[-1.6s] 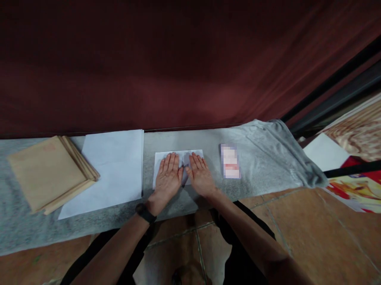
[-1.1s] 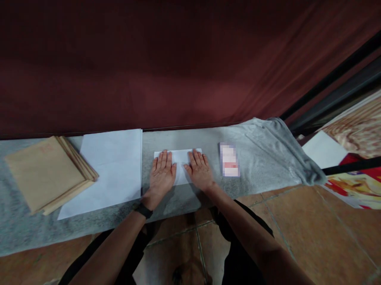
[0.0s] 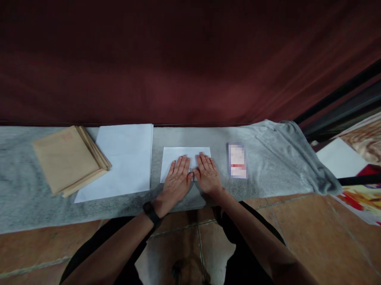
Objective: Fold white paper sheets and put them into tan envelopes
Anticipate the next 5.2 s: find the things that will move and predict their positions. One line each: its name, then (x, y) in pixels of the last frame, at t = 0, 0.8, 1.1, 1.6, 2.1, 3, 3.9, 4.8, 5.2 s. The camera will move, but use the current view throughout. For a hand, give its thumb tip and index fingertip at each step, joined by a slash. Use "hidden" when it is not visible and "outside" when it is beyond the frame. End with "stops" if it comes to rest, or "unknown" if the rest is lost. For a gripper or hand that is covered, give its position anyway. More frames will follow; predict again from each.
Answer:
folded white paper sheet: (187, 164) (187, 164) (187, 164) (186, 163) (179, 148) (187, 166) stops
left hand: (190, 174)/(189, 160) (185, 176)/(187, 163) (185, 175)/(182, 162) (193, 181)/(188, 160) (170, 151)/(176, 148) (179, 174)/(183, 160) (191, 179)/(190, 164) (186, 183)/(188, 168) (184, 176)/(185, 163)
right hand: (195, 170)/(197, 157) (196, 178)/(196, 164) (207, 166)/(212, 155) (204, 163)/(205, 158) (207, 155)/(201, 156) (204, 167)/(211, 154) (193, 167)/(193, 155) (196, 156)/(196, 149) (186, 162)/(187, 153)

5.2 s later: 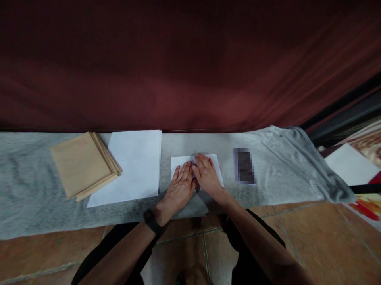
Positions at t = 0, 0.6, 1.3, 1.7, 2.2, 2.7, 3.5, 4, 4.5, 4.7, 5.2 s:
left hand: (193, 181)/(193, 168) (188, 173)/(184, 160) (193, 178)/(190, 164) (192, 174)/(193, 161) (185, 171)/(182, 157) (194, 189)/(195, 173) (185, 193)/(196, 182) (197, 182)/(197, 167) (190, 171)/(184, 158) (187, 170)/(180, 157) (195, 176)/(196, 162)
right hand: (195, 167)/(194, 158) (201, 171)/(207, 158) (204, 172)/(211, 159) (197, 172)/(196, 161) (201, 168)/(208, 156) (206, 177)/(210, 164) (197, 181)/(197, 169) (201, 177)/(201, 165) (204, 172)/(210, 160) (208, 170)/(214, 159) (197, 172)/(197, 161)

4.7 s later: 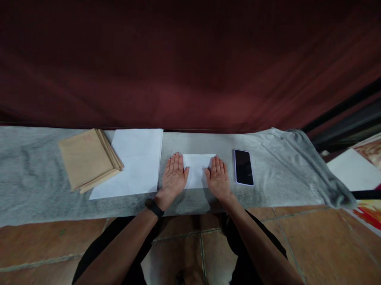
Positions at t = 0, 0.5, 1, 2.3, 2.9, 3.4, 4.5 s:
left hand: (186, 168)/(180, 156) (194, 175)/(196, 162) (188, 169)/(184, 156) (190, 183)/(188, 168) (189, 183)/(186, 167) (193, 178)/(195, 164) (181, 172)/(177, 158)
right hand: (207, 170)/(214, 159) (195, 171)/(196, 160) (200, 169)/(206, 157) (201, 179)/(207, 165) (208, 179)/(214, 164) (198, 175)/(197, 164) (208, 171)/(215, 160)

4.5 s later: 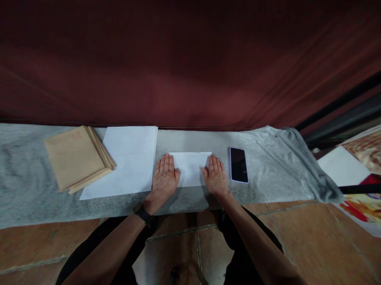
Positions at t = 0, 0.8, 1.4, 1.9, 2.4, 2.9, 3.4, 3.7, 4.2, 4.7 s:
left hand: (176, 170)/(172, 157) (185, 194)/(189, 177) (186, 194)/(175, 174) (185, 189)/(186, 171) (189, 175)/(190, 162) (189, 168)/(187, 156) (190, 168)/(179, 155) (189, 169)/(176, 156) (177, 171)/(169, 157) (185, 186)/(186, 170)
right hand: (203, 169)/(210, 158) (188, 194)/(192, 177) (196, 190)/(205, 172) (194, 187)/(196, 171) (190, 172)/(193, 162) (191, 166)/(195, 156) (196, 167)/(203, 155) (199, 170)/(206, 157) (202, 173)/(210, 160) (188, 189)/(193, 172)

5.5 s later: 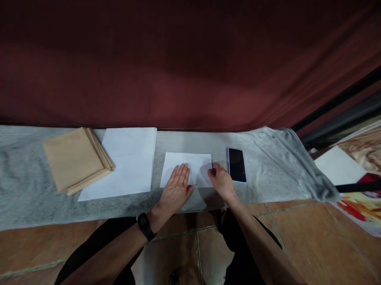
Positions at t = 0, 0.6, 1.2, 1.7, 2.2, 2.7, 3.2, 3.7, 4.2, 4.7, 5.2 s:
folded white paper sheet: (188, 169) (186, 167) (182, 161) (186, 170) stops
left hand: (192, 186)/(190, 169) (190, 180)/(192, 163) (185, 168)/(189, 170) (199, 191)/(199, 173) (194, 184)/(193, 168) (187, 182)/(189, 166) (180, 178)/(176, 163) (187, 173)/(186, 159) (186, 168)/(184, 156) (180, 170)/(172, 157) (186, 188)/(188, 172)
right hand: (211, 171)/(212, 165) (209, 162)/(205, 167) (204, 169)/(204, 167) (209, 174)/(207, 163) (209, 171)/(210, 160) (188, 180)/(193, 166) (195, 180)/(205, 165) (195, 170)/(198, 158) (191, 168)/(195, 156) (199, 169)/(208, 157) (189, 184)/(190, 170)

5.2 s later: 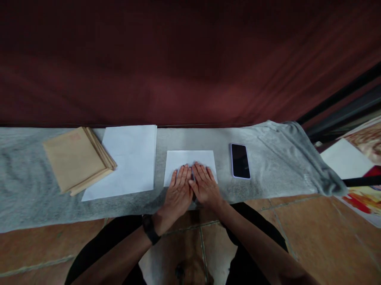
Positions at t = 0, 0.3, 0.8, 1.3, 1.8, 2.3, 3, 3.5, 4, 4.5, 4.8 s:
left hand: (189, 185)/(190, 170) (193, 186)/(186, 168) (193, 188)/(181, 168) (190, 185)/(191, 169) (186, 174)/(184, 159) (192, 171)/(193, 158) (184, 164)/(182, 151) (182, 167)/(173, 154) (179, 173)/(172, 159) (187, 195)/(190, 177) (190, 194)/(182, 175)
right hand: (191, 182)/(192, 167) (197, 179)/(201, 165) (206, 176)/(211, 162) (193, 180)/(193, 167) (197, 172)/(199, 160) (194, 167)/(194, 158) (197, 164)/(202, 152) (200, 167)/(209, 154) (203, 170)/(209, 158) (188, 198)/(194, 178) (194, 197)/(203, 175)

